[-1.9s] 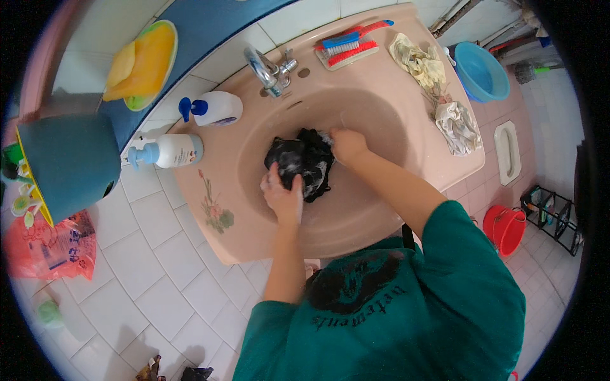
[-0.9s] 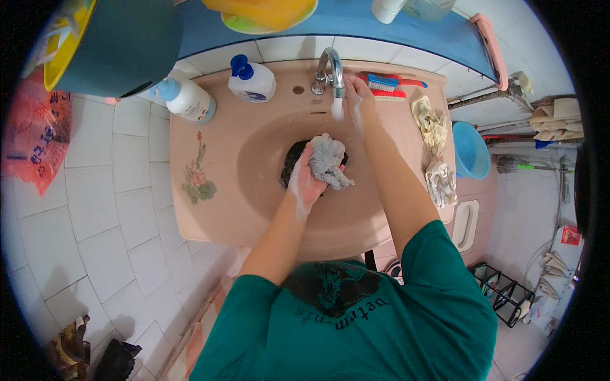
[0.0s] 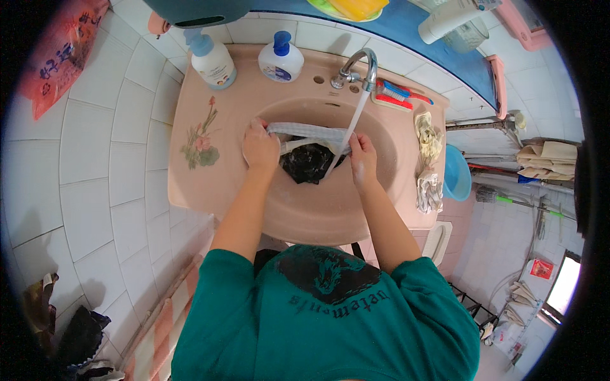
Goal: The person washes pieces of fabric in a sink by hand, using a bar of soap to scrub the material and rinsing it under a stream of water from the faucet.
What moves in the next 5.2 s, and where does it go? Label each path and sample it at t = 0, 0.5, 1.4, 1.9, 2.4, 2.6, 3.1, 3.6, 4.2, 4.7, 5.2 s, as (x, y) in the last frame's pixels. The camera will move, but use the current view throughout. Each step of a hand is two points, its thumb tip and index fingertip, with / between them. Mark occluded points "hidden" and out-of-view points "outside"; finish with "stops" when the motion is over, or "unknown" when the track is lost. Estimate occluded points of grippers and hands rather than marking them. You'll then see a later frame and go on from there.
light gray underwear: (309, 135) (319, 158) (332, 151) (321, 162) (323, 151) (328, 155) (333, 149) (324, 144) (332, 144) (337, 150) (329, 160)
left hand: (272, 130)/(263, 125) (315, 136)/(330, 140) (284, 117)/(290, 118) (295, 144)/(300, 143) (289, 115)/(276, 114) (320, 133)/(333, 146) (322, 136)/(334, 137) (321, 133)/(331, 134) (319, 129)/(321, 128) (324, 141)/(335, 133) (314, 145)/(317, 139)
right hand: (351, 136)/(346, 138) (333, 172)/(334, 157) (362, 167)/(371, 161) (364, 149)/(371, 151) (362, 152)/(352, 145) (349, 147)/(343, 141) (345, 134)/(349, 134) (346, 143)/(350, 141) (341, 174)/(344, 172) (326, 189)/(327, 177) (367, 78)/(355, 84)

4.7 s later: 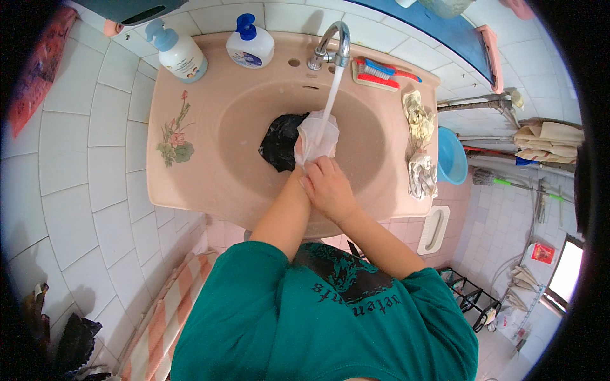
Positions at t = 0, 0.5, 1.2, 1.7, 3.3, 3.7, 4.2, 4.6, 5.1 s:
light gray underwear: (317, 136) (310, 147) (294, 136) (288, 140) (294, 142) (287, 182) (288, 153) (290, 147) (299, 137)
left hand: (305, 128)/(317, 118) (293, 133)/(296, 125) (271, 120)/(287, 116) (265, 118)/(275, 116) (273, 139)/(256, 143) (261, 136)/(305, 127) (273, 135)/(297, 124) (266, 133)/(294, 122) (243, 143)/(279, 127)
right hand: (306, 178)/(307, 166) (346, 58)/(333, 64) outside outside (264, 178)/(252, 171) (272, 151)/(264, 143) (296, 149)/(306, 161) (308, 121)/(316, 124) (257, 163)/(251, 149)

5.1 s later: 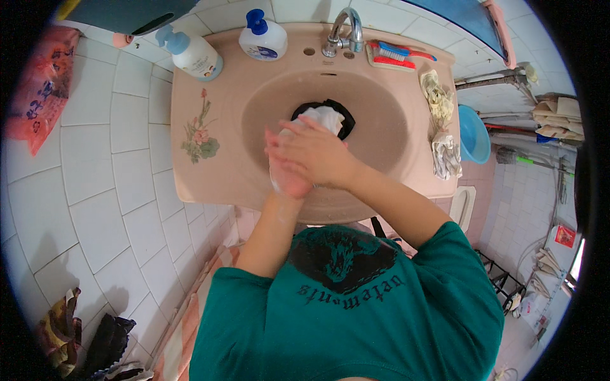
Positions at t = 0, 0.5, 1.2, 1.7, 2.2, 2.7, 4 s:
light gray underwear: (320, 124) (312, 165) (320, 128) (314, 141) (307, 155) (312, 129) (317, 138)
right hand: (282, 153)/(274, 140) (291, 144)/(281, 135) (292, 163)/(279, 155) (295, 140)/(284, 128) (300, 138)/(287, 126) (290, 172)/(275, 160) (327, 111)/(332, 124)

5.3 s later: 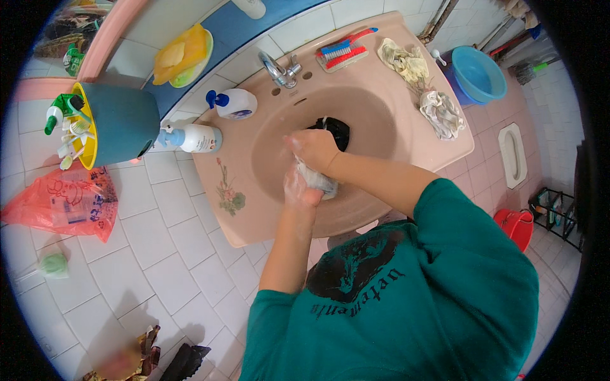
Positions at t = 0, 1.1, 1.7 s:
left hand: (292, 163)/(302, 153) (276, 160)/(295, 147) (278, 165)/(295, 150)
right hand: (289, 157)/(290, 156) (286, 141)/(295, 146) (280, 195)/(282, 188)

